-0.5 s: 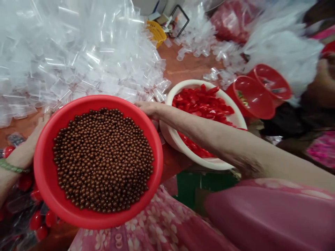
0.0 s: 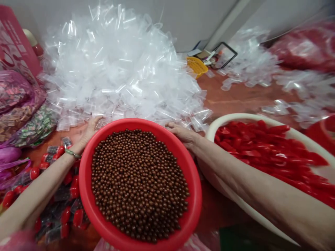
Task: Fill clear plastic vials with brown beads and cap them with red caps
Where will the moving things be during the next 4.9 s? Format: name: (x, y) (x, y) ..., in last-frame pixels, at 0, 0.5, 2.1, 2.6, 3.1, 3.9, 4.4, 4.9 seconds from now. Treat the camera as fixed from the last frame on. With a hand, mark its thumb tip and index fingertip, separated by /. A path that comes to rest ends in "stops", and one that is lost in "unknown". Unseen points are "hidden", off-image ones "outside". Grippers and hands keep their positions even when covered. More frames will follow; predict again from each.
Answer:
handful of empty clear vials: hidden hidden (128, 148) (135, 171) (139, 177) (135, 163) (133, 146) (137, 143)
right hand: (160, 134)/(163, 127) (146, 118)/(147, 108) (149, 142)/(142, 142) unknown

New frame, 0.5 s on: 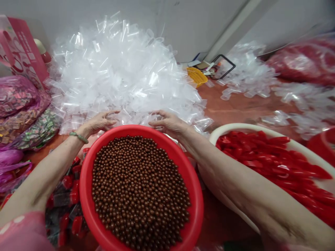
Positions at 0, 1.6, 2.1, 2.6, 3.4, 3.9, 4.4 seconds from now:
handful of empty clear vials: hidden (130, 155) (136, 179) (141, 185) (137, 171) (135, 153) (139, 150)
right hand: (148, 126)/(149, 115) (151, 150)/(143, 150) unknown

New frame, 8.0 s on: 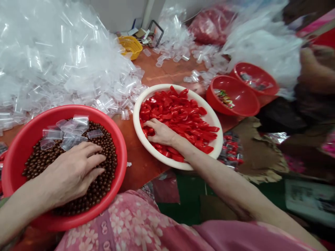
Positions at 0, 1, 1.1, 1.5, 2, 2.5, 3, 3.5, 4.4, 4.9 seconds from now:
handful of empty clear vials: (64, 132) (73, 138) (69, 136) (71, 135) (74, 132) (65, 140) stops
handful of red caps: (150, 130) (88, 154) (88, 155) (85, 160) (82, 175) stops
clear plastic vial: hidden hidden hidden hidden hidden (75, 157) (54, 174) (51, 173) (31, 190) (28, 187)
left hand: (104, 166)/(108, 162) (72, 154)/(75, 144) (78, 152)/(85, 140) (83, 157)/(86, 137) (63, 149)/(69, 136) (50, 179)/(60, 165) (41, 181)/(46, 161) (58, 179)/(62, 160) (38, 192)/(43, 180) (38, 199)/(39, 170)
right hand: (148, 138)/(143, 130) (96, 148)/(88, 144) (99, 150)/(88, 148) (99, 148)/(84, 144) (83, 151)/(82, 151) (83, 160)/(81, 163) (56, 189)/(50, 176) (48, 189)/(41, 175) (43, 190)/(55, 178) (47, 171)/(46, 164)

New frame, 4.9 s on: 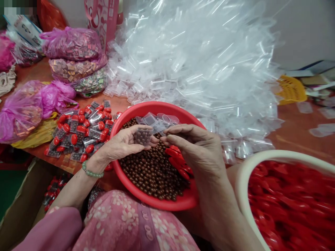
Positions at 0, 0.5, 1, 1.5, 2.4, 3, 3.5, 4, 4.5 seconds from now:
left hand: (150, 150)/(155, 131) (151, 151)/(156, 142) (152, 148)/(154, 140) (154, 148)/(155, 144) (149, 144)/(151, 140) (137, 152)/(151, 132) (141, 150)/(150, 142) (143, 149)/(152, 140) (145, 143)/(150, 140)
right hand: (167, 137)/(170, 132) (161, 139)/(163, 137) (159, 136)/(162, 135) (149, 141)/(143, 139) (144, 146)/(140, 130) (141, 151)/(143, 124) (138, 153)/(137, 134) (137, 152)/(141, 138) (142, 152)/(143, 133)

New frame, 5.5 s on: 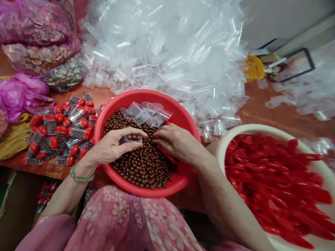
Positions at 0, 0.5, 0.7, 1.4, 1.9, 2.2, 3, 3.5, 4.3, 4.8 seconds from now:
clear plastic vial: (132, 139) (133, 138) (132, 140) (126, 138) (131, 143) (129, 141) (127, 144) (128, 142) (129, 139) (139, 128)
red plastic cap: hidden (157, 137) (148, 139) (147, 134) (132, 130) (130, 132) (126, 132) (127, 129) (129, 126) (145, 121)
left hand: (142, 142)/(146, 135) (147, 150)/(147, 137) (149, 150)/(147, 140) (133, 150)/(141, 139) (131, 151)/(143, 144) (136, 147)/(138, 145) (128, 139)/(138, 139) (119, 121)/(140, 137) (119, 118)/(141, 138) (117, 120)/(139, 134)
right hand: (154, 140)/(153, 143) (161, 115)/(158, 118) (152, 121)/(152, 121) (147, 140)/(142, 127) (132, 132)/(128, 126) (132, 135)/(126, 130) (120, 150)/(122, 126) unknown

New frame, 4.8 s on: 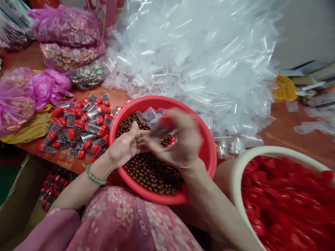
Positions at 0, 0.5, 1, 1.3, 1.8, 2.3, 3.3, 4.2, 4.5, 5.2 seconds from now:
clear plastic vial: (161, 129) (147, 138) (150, 141) (142, 144) (79, 117) hidden hidden hidden hidden hidden
red plastic cap: (169, 123) (150, 127) (153, 130) (145, 134) (84, 115) hidden hidden hidden hidden hidden
clear plastic vial: hidden hidden hidden hidden hidden (157, 122) (149, 139) (154, 136) (149, 133) (154, 136)
left hand: (136, 119)/(156, 136) (137, 114)/(164, 128) (150, 119)/(159, 128) (140, 121)/(148, 147) (95, 117)/(84, 105) (141, 124)/(142, 119) (134, 135)/(146, 134) (155, 140)/(162, 134) (154, 139)/(155, 135) (158, 142)/(162, 136)
right hand: (151, 135)/(176, 108) (138, 145)/(143, 121) (140, 146)/(147, 123) (135, 154)/(140, 122) (156, 135)/(152, 128) (163, 130)/(158, 123) (145, 142)/(155, 144) (151, 136)/(152, 143) (171, 140)/(166, 138) (174, 147)/(175, 149)

